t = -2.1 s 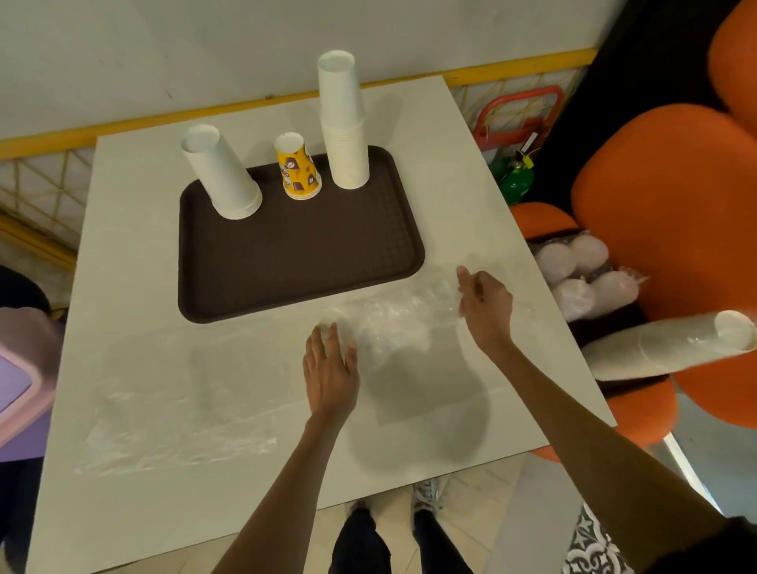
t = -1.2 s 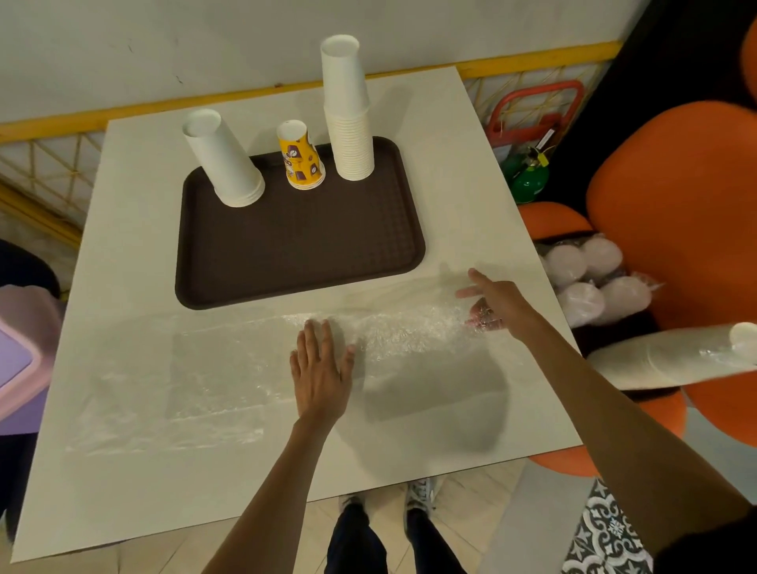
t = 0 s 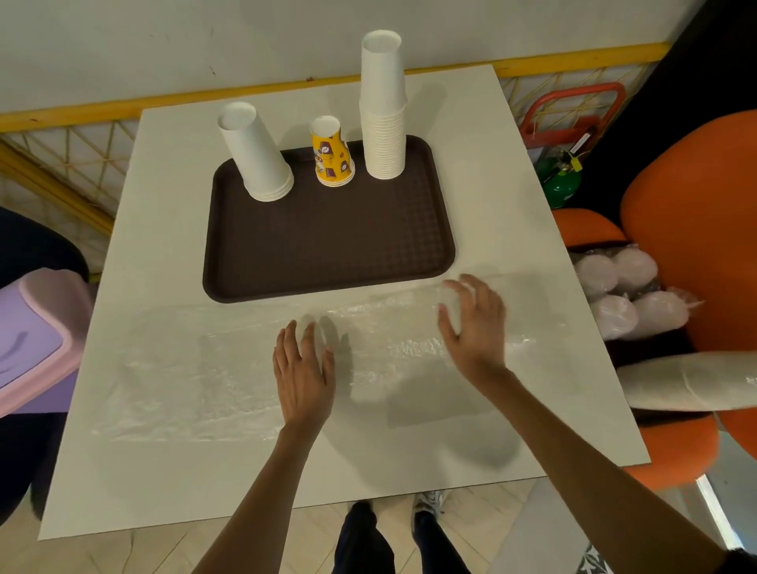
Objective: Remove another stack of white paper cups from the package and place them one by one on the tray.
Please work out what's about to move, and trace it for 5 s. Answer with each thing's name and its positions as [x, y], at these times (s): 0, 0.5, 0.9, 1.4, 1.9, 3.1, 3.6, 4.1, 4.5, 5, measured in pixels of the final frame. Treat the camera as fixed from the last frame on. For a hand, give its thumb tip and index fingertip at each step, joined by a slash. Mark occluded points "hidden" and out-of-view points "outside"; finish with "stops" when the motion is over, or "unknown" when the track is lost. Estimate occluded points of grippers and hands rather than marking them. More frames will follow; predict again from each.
plastic-wrapped stack of white paper cups: [698, 381] [698, 381] [698, 381] [698, 381] [698, 381] [698, 381] [698, 381] [710, 373] [663, 365] [604, 363]
left hand: [331, 338]/[313, 327] [332, 339]/[322, 317] [342, 345]/[324, 319] [432, 319]/[425, 296] [446, 332]/[435, 306] [611, 371]/[614, 343] outside outside outside/[749, 320] [730, 347]/[699, 311]
right hand: [443, 300]/[448, 282] [343, 329]/[350, 319] [394, 323]/[399, 299] [459, 307]/[456, 293] [466, 310]/[477, 288] [663, 375]/[642, 374] outside outside/[740, 425] [706, 403]/[680, 408] [691, 388]/[650, 401]

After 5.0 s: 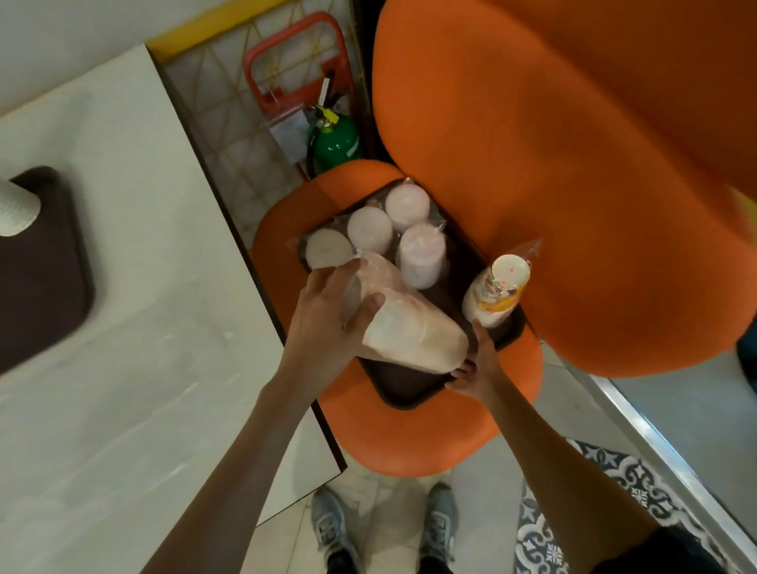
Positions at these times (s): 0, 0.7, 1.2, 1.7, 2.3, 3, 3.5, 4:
plastic-wrapped stack of white paper cups: [402, 324] [271, 292] outside outside outside outside outside [26, 218]
left hand: [383, 290]/[361, 254] outside/[10, 325] outside outside outside outside outside outside
right hand: [468, 322]/[453, 347] [337, 179]/[398, 224] outside outside outside outside outside outside

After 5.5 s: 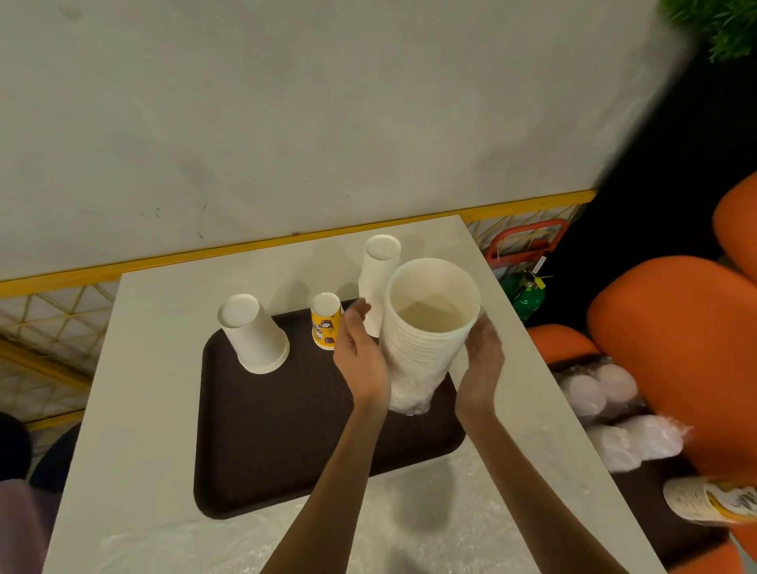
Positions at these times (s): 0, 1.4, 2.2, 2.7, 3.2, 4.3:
left hand: [350, 312]/[369, 302] [365, 338]/[391, 335] [372, 350]/[410, 358] [363, 354]/[376, 340] [370, 350]/[379, 352] [368, 332]/[375, 327]
right hand: [483, 322]/[473, 301] [460, 358]/[432, 340] unknown

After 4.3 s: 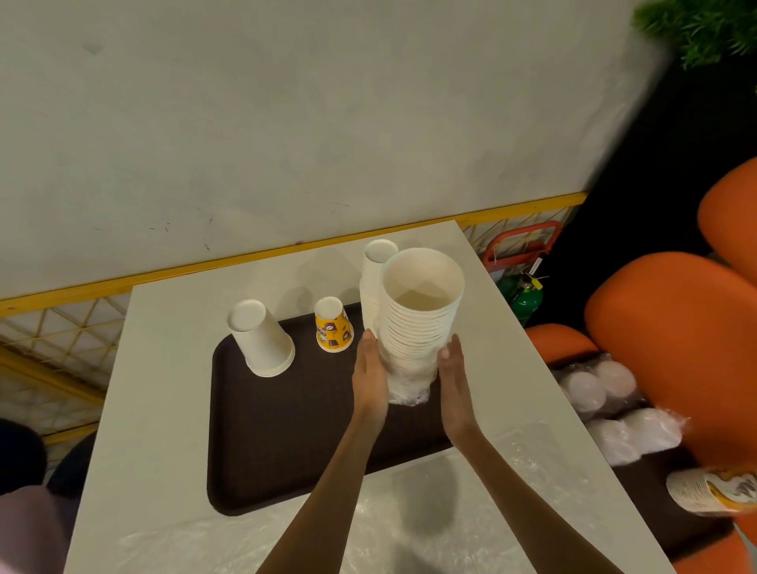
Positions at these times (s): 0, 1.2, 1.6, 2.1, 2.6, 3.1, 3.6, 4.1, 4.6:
plastic-wrapped stack of white paper cups: [415, 331] [397, 399] [379, 435] [378, 457] [373, 456] [372, 455] [382, 430] [371, 390] [348, 353]
few nested white paper cups: hidden hidden hidden hidden [314, 338] [309, 336] [283, 249] [256, 251] [186, 264]
left hand: [369, 330]/[376, 326] [381, 404]/[366, 357] [355, 433]/[343, 394] [312, 342]/[282, 305] [342, 337]/[333, 329] [342, 338]/[331, 332] [282, 175]/[279, 185] [237, 303]/[252, 278] [239, 295]/[202, 272]
right hand: [431, 344]/[442, 328] [389, 428]/[394, 359] [355, 490]/[375, 382] [361, 511]/[376, 398] [364, 496]/[381, 412] [362, 490]/[378, 416] [365, 449]/[385, 382] [352, 409]/[364, 340] [332, 359]/[342, 317]

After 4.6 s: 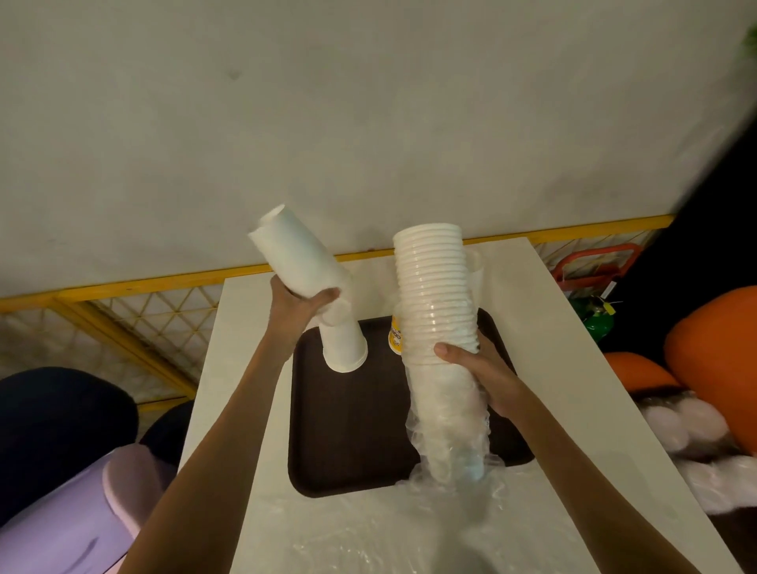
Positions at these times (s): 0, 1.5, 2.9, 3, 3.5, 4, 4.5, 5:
plastic-wrapped stack of white paper cups: [442, 353] [428, 406] [470, 405] [467, 401] [438, 381] [427, 382] [416, 391] [421, 410]
few nested white paper cups: [298, 260] [339, 340] [339, 340] [339, 340] [339, 340] [339, 340] hidden hidden
few nested white paper cups: hidden [389, 295] [389, 268] [383, 273] [318, 247] [322, 294] [336, 341] [336, 341]
left hand: [344, 291]/[306, 268] [410, 297]/[397, 279] [361, 298]/[361, 287] [371, 318]/[365, 299] [351, 284]/[326, 259] [352, 322]/[307, 294] [337, 281]/[310, 264] [395, 290]/[395, 297]
right hand: [434, 356]/[432, 320] [421, 438]/[418, 359] [454, 401]/[458, 359] [452, 391]/[455, 358] [433, 374]/[421, 342] [421, 375]/[416, 346] [410, 387]/[405, 355] [414, 413]/[404, 366]

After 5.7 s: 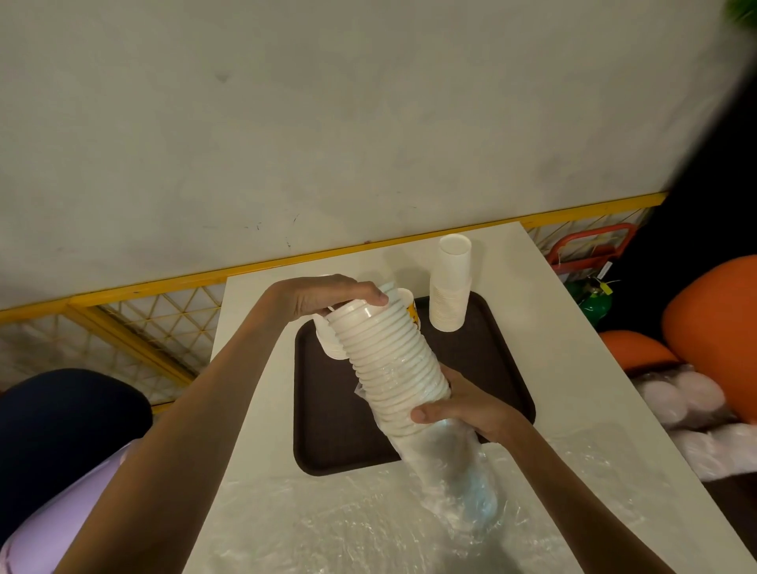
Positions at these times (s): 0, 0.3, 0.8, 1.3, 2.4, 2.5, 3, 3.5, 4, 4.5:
plastic-wrapped stack of white paper cups: [420, 408] [423, 408] [435, 415] [451, 388] [425, 374] [423, 377] [419, 396] [424, 414] [445, 410] [446, 385]
few nested white paper cups: [363, 310] [372, 311] [366, 296] [373, 277] [320, 288] [318, 299] stops
few nested white paper cups: hidden hidden hidden hidden hidden hidden [381, 300] [375, 318] [359, 276] [357, 281]
left hand: [387, 302]/[383, 315] [393, 293]/[387, 305] [376, 257]/[369, 265] [347, 292]/[342, 283] [352, 345]/[334, 350] [354, 343]/[342, 354] [397, 294]/[394, 292] [397, 316]/[392, 321] [344, 238]/[342, 235] [356, 329]/[359, 304]
right hand: [400, 418]/[405, 366] [409, 411]/[410, 364] [413, 419]/[421, 376] [452, 383]/[433, 347] [419, 362]/[410, 336] [416, 365]/[406, 340] [414, 392]/[395, 355] [431, 419]/[401, 374] [442, 406]/[418, 364] [453, 370]/[427, 340]

